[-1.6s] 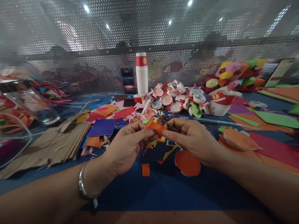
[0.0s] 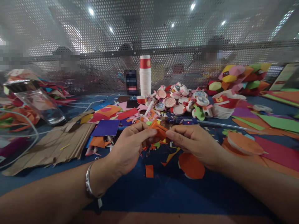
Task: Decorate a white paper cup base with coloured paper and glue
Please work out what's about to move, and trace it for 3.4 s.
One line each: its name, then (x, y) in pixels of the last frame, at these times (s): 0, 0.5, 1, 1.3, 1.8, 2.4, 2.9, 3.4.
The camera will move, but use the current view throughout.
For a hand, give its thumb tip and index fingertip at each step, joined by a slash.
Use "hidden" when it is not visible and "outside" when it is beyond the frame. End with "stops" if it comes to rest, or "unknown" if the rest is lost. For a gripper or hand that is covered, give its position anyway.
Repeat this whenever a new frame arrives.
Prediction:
small folded orange paper piece: (158, 130) (160, 133) (159, 130) (162, 135) (162, 134) (159, 132) (159, 136) (163, 134)
left hand: (160, 130)/(154, 134) (163, 132)/(157, 135) (162, 129)/(156, 133) (166, 134)/(160, 139) (162, 133)/(156, 136) (162, 130)/(156, 132) (164, 135)/(157, 136) (166, 132)/(165, 136)
right hand: (164, 133)/(177, 146) (165, 133)/(178, 147) (165, 132)/(176, 145) (163, 133)/(174, 147) (166, 125)/(174, 141) (163, 132)/(169, 136) (166, 136)/(165, 136) (166, 134)/(167, 137)

